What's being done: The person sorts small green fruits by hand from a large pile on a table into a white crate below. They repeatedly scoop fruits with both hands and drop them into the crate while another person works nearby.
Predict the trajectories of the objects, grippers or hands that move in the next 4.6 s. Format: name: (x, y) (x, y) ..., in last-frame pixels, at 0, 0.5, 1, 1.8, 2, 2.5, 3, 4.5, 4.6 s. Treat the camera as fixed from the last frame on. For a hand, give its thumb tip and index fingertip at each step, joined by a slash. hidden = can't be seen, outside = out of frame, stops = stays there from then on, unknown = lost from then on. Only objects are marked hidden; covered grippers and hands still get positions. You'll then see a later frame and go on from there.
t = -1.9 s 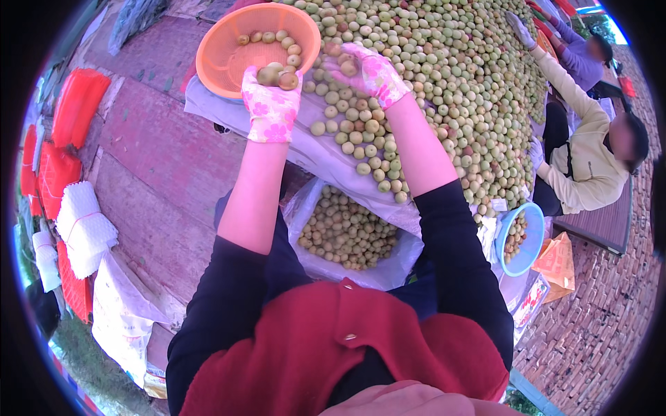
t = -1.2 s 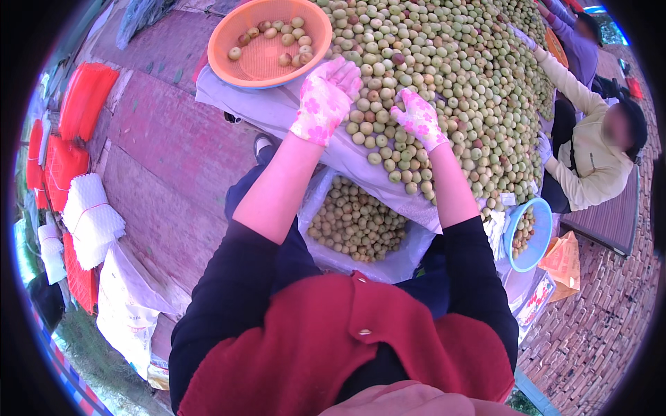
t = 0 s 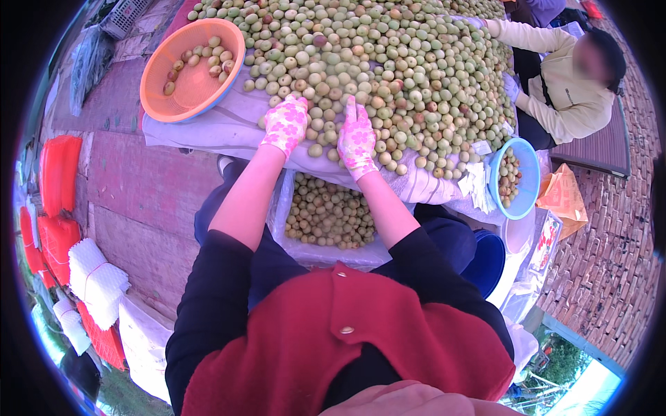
left hand: (296, 118)/(299, 107) (317, 113)/(323, 101) (332, 113)/(343, 112) (334, 115)/(342, 108) (336, 110)/(346, 108) (335, 102)/(350, 109) (325, 96)/(343, 106) (321, 95)/(340, 94) (322, 96)/(339, 96)
right hand: (344, 127)/(351, 99) (374, 146)/(382, 134) (378, 104)/(377, 83) (397, 92)/(396, 76) (375, 111)/(370, 92) (414, 84)/(415, 72) (417, 76)/(424, 65) (365, 82)/(375, 72) (364, 83)/(374, 73)

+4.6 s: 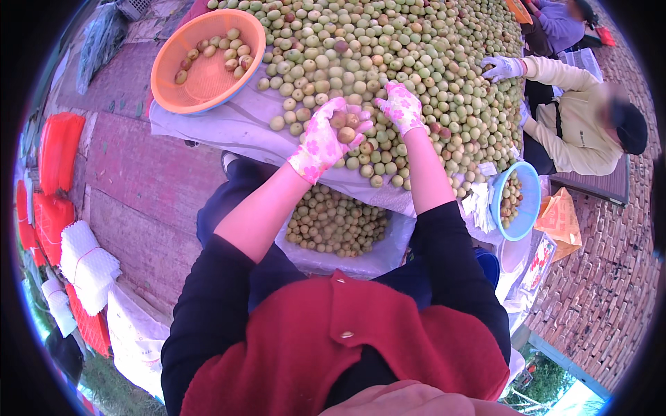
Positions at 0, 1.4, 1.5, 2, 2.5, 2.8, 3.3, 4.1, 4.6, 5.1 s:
handful of green and reddish fruits: (346, 126) (310, 96) (312, 95) (328, 98) (350, 115) (353, 120) (380, 165) (367, 129) stops
small green fruits: hidden hidden (399, 88) (472, 189) (482, 206) (444, 173) (408, 160) hidden hidden hidden
left hand: (339, 104)/(356, 105) (298, 74)/(318, 67) (300, 73)/(321, 66) (322, 78)/(343, 73) (345, 92)/(368, 93) (349, 95)/(374, 99) (379, 129)/(405, 143) (353, 99)/(385, 100) (353, 105)/(386, 108) (346, 100)/(382, 100)
right hand: (380, 94)/(391, 85) (376, 64)/(377, 62) (396, 71)/(384, 69) (479, 181)/(472, 165) (490, 216)/(486, 198) (432, 180)/(439, 159) (406, 165)/(415, 145) (508, 222)/(517, 223) (437, 130)/(440, 120) (446, 130)/(430, 118)

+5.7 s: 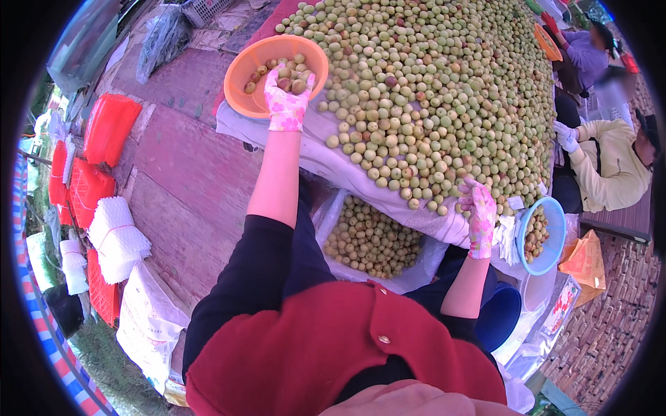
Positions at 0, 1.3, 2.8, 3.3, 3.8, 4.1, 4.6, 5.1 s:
left hand: (279, 71)/(284, 64) (372, 190)/(366, 172) (380, 187)/(369, 168) (377, 185)/(369, 169) (385, 192)/(380, 172) (383, 187)/(374, 173) (383, 186)/(378, 174) (384, 187)/(380, 174)
right hand: (477, 188)/(468, 180) (452, 218)/(455, 208) (513, 280)/(531, 271) (406, 179)/(414, 168) (496, 241)/(506, 228) (419, 174)/(433, 157) (446, 199)/(453, 184) (424, 197)/(436, 181)

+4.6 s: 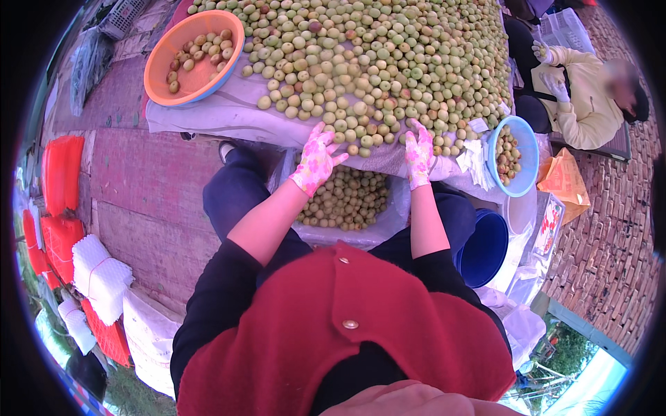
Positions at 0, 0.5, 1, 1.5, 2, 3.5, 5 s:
left hand: (329, 134)/(322, 124) (331, 136)/(324, 124) (343, 149)/(351, 142) (336, 143)/(343, 136) (337, 143)/(342, 134) (333, 139)/(332, 131) (333, 137)/(331, 130)
right hand: (401, 133)/(406, 117) (377, 136)/(386, 117) (388, 107)/(391, 98) (397, 95)/(409, 86) (499, 192)/(510, 189) (357, 126)/(358, 106) (369, 121)/(364, 103)

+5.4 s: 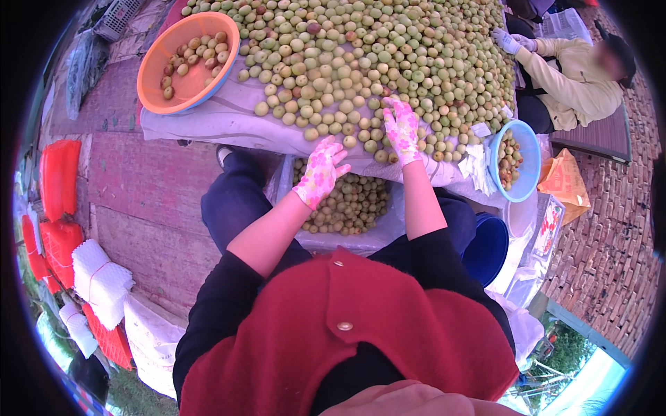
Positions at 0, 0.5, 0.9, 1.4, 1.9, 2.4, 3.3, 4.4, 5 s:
left hand: (333, 145)/(332, 137) (335, 144)/(333, 136) (336, 145)/(335, 136) (334, 146)/(335, 137) (335, 145)/(334, 136) (334, 146)/(335, 138) (332, 147)/(335, 139) (336, 144)/(338, 134) (320, 141)/(306, 125)
right hand: (386, 113)/(385, 100) (382, 117)/(386, 107) (380, 126)/(387, 117) (378, 108)/(383, 101) (404, 118)/(409, 105) (443, 138)/(442, 127) (365, 96)/(373, 84) (498, 185)/(513, 174) (390, 112)/(383, 98)

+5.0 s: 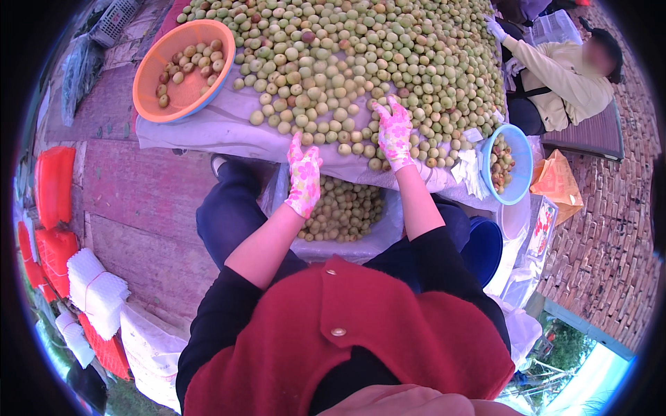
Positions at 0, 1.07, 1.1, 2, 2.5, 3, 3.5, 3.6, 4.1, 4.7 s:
small green fruit: hidden hidden hidden hidden hidden hidden hidden (387, 122) (368, 158) hidden
left hand: (315, 150)/(301, 134) (324, 154)/(315, 140) (324, 154)/(316, 139) (322, 150)/(308, 135) (321, 151)/(309, 137) (318, 150)/(308, 134) (321, 150)/(310, 132) (326, 151)/(313, 129) (340, 160)/(345, 152) (305, 146)/(302, 135)
right hand: (384, 119)/(377, 106) (391, 101)/(394, 93) (391, 102)/(394, 93) (457, 178)/(460, 169) (451, 178)/(461, 172) (402, 145)/(402, 128) (393, 130)/(398, 122) (384, 125)/(388, 117) (367, 163)/(364, 152) (321, 124)/(314, 110)

